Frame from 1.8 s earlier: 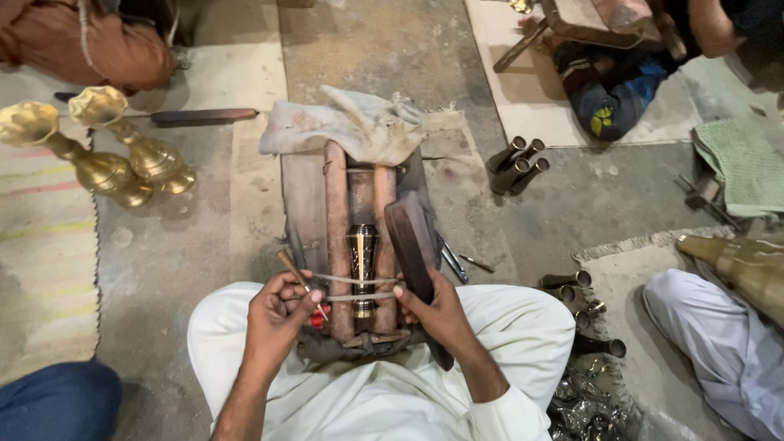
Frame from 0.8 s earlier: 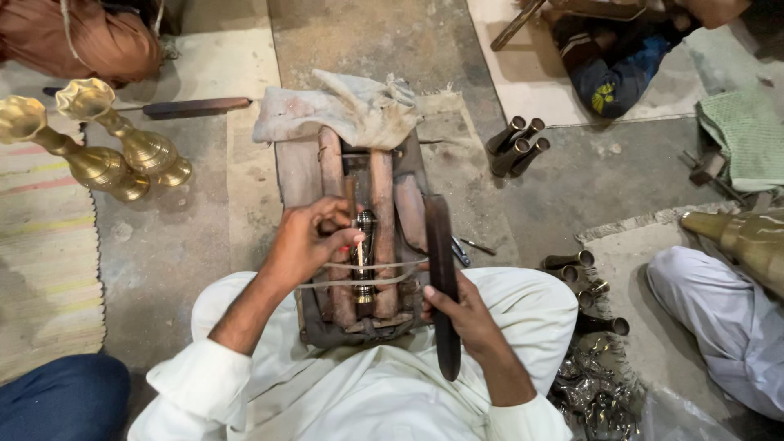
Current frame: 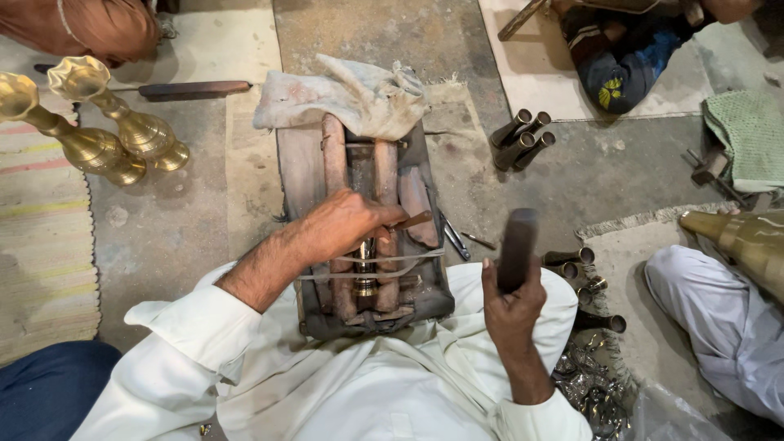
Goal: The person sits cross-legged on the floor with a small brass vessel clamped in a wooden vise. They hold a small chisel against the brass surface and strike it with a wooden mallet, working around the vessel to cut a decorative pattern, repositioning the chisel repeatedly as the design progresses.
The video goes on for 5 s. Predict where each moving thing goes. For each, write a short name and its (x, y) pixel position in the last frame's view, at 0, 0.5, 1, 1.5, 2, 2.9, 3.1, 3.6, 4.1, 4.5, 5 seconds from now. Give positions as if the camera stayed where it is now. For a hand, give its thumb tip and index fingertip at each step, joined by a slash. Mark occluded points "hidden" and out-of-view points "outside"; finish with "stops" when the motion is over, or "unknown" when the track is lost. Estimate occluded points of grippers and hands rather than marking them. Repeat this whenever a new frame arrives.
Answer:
dark wooden mallet stick: (516, 255) (467, 256) (449, 230) (483, 211) (492, 206) (497, 235) (502, 233) (466, 219) (480, 198) (511, 188) (495, 219)
small engraving chisel: (404, 224) (350, 207) (349, 225) (367, 224) (388, 218) (404, 221) (405, 221) (351, 220) (383, 221) (382, 217) (402, 215)
left hand: (386, 238)/(400, 219) (364, 227)/(353, 205) (364, 237)/(345, 233) (376, 235)/(367, 221) (386, 233)/(382, 211) (380, 234)/(400, 216) (382, 236)/(396, 220) (367, 230)/(350, 219) (379, 236)/(377, 219) (377, 232)/(377, 206) (388, 226)/(392, 216)
right hand: (478, 267)/(499, 245) (448, 279)/(456, 248) (452, 242)/(445, 206) (483, 215)/(461, 182) (502, 225)/(492, 190) (494, 241)/(506, 218) (492, 245)/(505, 223) (473, 233)/(469, 203) (487, 204)/(473, 179) (500, 202)/(510, 171) (498, 234)/(495, 200)

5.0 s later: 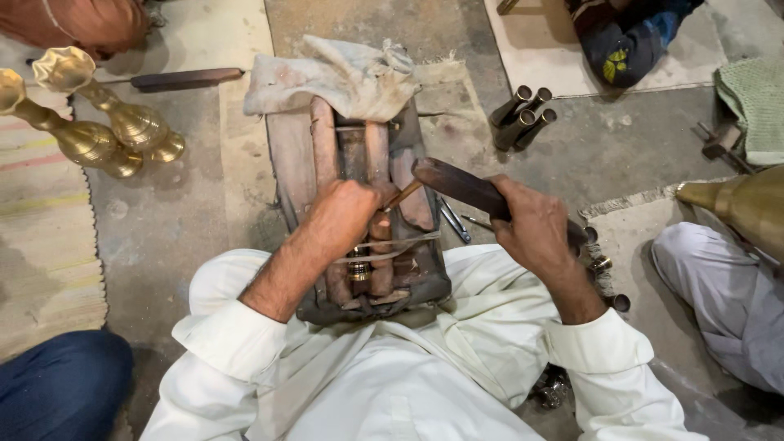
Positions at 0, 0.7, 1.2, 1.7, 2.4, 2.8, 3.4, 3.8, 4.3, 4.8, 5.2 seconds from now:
dark wooden mallet stick: (492, 200) (491, 205) (488, 238) (489, 218) (468, 193) (481, 178) (498, 180) (515, 166) (517, 180) (488, 198) (491, 193)
small engraving chisel: (398, 198) (405, 199) (405, 198) (405, 204) (353, 198) (374, 201) (395, 190) (404, 189) (401, 190) (399, 189) (389, 194)
left hand: (384, 210)/(388, 200) (389, 217)/(394, 198) (391, 217)/(394, 195) (384, 219)/(397, 200) (365, 207)/(348, 192) (371, 211)/(375, 189) (381, 208)/(388, 187) (390, 210)/(394, 188) (390, 209)/(395, 185) (380, 206)/(391, 190) (377, 215)/(380, 190)
right hand: (496, 215)/(492, 181) (491, 223)/(496, 193) (485, 249)/(486, 222) (486, 233)/(494, 206) (473, 206)/(474, 177) (482, 184)/(469, 153) (497, 202)/(499, 169) (488, 208)/(499, 187) (485, 203)/(500, 183) (493, 208)/(504, 185) (496, 200)/(498, 171)

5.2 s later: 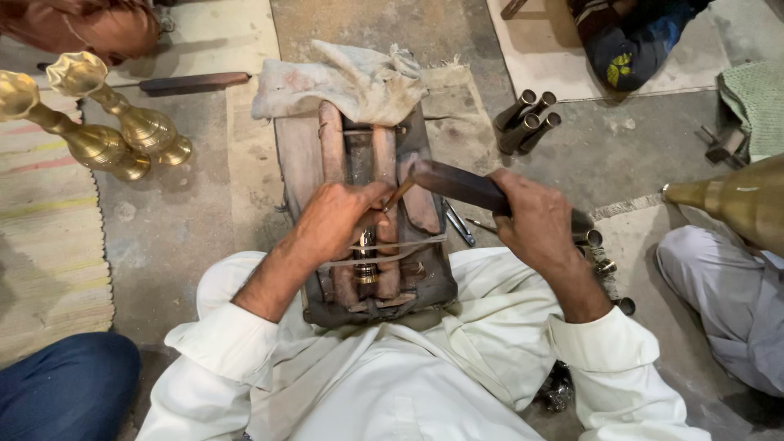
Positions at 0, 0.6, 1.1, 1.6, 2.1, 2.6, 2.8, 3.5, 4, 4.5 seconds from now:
dark wooden mallet stick: (496, 196) (466, 178) (489, 161) (508, 163) (495, 175) (479, 163) (460, 198) (411, 146) (363, 181) (364, 182)
small engraving chisel: (396, 197) (349, 195) (384, 189) (387, 187) (385, 192) (367, 189) (325, 190) (321, 255) (314, 264) (312, 269)
left hand: (383, 218)/(386, 193) (366, 206)/(349, 195) (382, 204)/(380, 181) (379, 205)/(381, 182) (377, 208)/(373, 193) (371, 207)/(361, 180) (342, 202)/(327, 187) (340, 274)/(332, 254) (331, 283)/(323, 263) (327, 281)/(318, 262)
right hand: (502, 203)/(503, 174) (473, 192)/(471, 159) (497, 182)/(487, 148) (501, 190)/(506, 159) (496, 181)/(488, 146) (485, 178)/(476, 144) (464, 219)/(462, 186) (393, 177)/(382, 157) (344, 209)/(368, 177) (343, 211)/(373, 189)

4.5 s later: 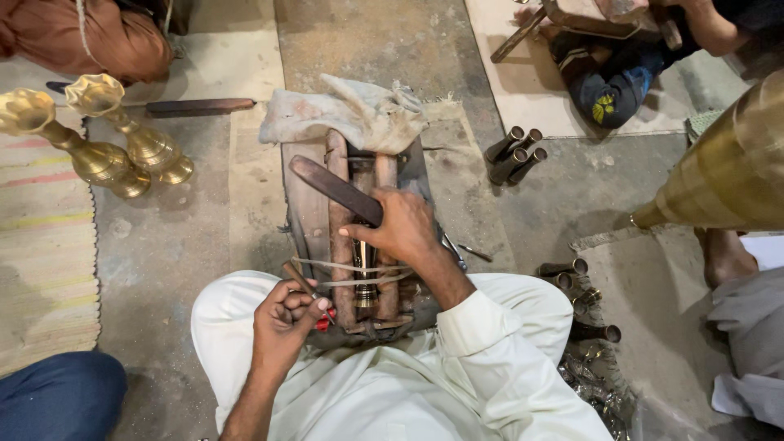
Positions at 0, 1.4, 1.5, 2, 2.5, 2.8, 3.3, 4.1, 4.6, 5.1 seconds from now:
dark wooden mallet stick: (364, 206) (479, 234) (490, 227) (484, 235) (431, 282) (434, 283) (438, 282) (439, 287) (455, 295) (438, 284)
small engraving chisel: (307, 290) (406, 217) (407, 219) (403, 217) (330, 280) (291, 259) (326, 238) (316, 293) (337, 227) (328, 228)
left hand: (322, 303)/(314, 283) (389, 234)/(398, 213) (393, 234)/(402, 215) (384, 235)/(396, 214) (347, 299)/(341, 283) (308, 279)/(299, 256) (345, 268)/(345, 233) (327, 323)/(326, 296) (355, 245)/(344, 229) (346, 245)/(334, 222)
right hand: (342, 234)/(372, 213) (481, 244)/(495, 221) (488, 245)/(494, 215) (488, 252)/(490, 225) (422, 278)/(415, 272) (408, 283)/(415, 270) (414, 280)/(420, 269) (415, 289)/(426, 264) (440, 291)/(429, 280) (424, 297)/(419, 275)

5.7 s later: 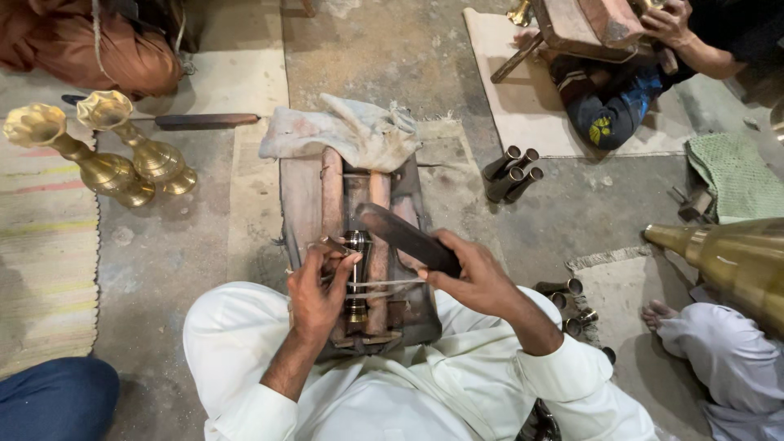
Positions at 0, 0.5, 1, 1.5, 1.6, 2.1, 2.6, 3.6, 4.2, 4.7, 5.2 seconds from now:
dark wooden mallet stick: (431, 252) (464, 225) (481, 233) (453, 237) (448, 228) (481, 209) (487, 232) (480, 273) (481, 240) (457, 202) (441, 196)
small engraving chisel: (339, 247) (363, 244) (374, 243) (344, 246) (342, 249) (368, 248) (387, 240) (400, 243) (378, 245) (350, 240) (332, 263)
left hand: (355, 257)/(339, 248) (369, 259)/(363, 242) (371, 258)/(370, 240) (358, 258)/(341, 248) (359, 260)/(343, 250) (368, 259)/(364, 240) (370, 254)/(383, 234) (378, 260)/(396, 240) (368, 261)/(374, 241) (362, 257)/(352, 240) (357, 263)/(339, 262)
right hand: (420, 274)/(423, 247) (470, 240)/(450, 203) (483, 248)/(469, 211) (448, 252)/(443, 219) (454, 243)/(446, 208) (483, 227)/(484, 193) (494, 251)/(483, 218) (482, 291)/(486, 263) (487, 256)/(477, 219) (462, 214)/(440, 181) (424, 198)/(402, 183)

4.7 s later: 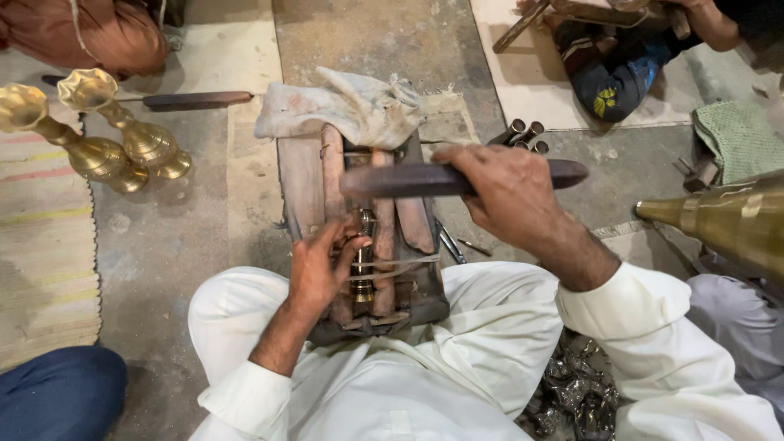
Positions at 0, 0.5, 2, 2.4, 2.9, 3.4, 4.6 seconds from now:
dark wooden mallet stick: (463, 179) (447, 172) (490, 226) (480, 197) (465, 178) (448, 169) (467, 190)
small engraving chisel: (353, 220) (336, 244) (395, 220) (383, 213) (357, 214) (337, 231) (352, 235)
left hand: (366, 238)/(355, 220) (361, 244)/(342, 243) (382, 235)/(389, 215) (374, 230)/(373, 214) (366, 229)/(354, 212) (359, 231)/(341, 225) (368, 235)/(356, 233)
right hand: (468, 191)/(445, 157) (429, 176)/(406, 161) (493, 247)/(493, 212) (490, 220)/(484, 185) (467, 188)/(454, 159) (438, 167)/(415, 153) (465, 192)/(447, 175)

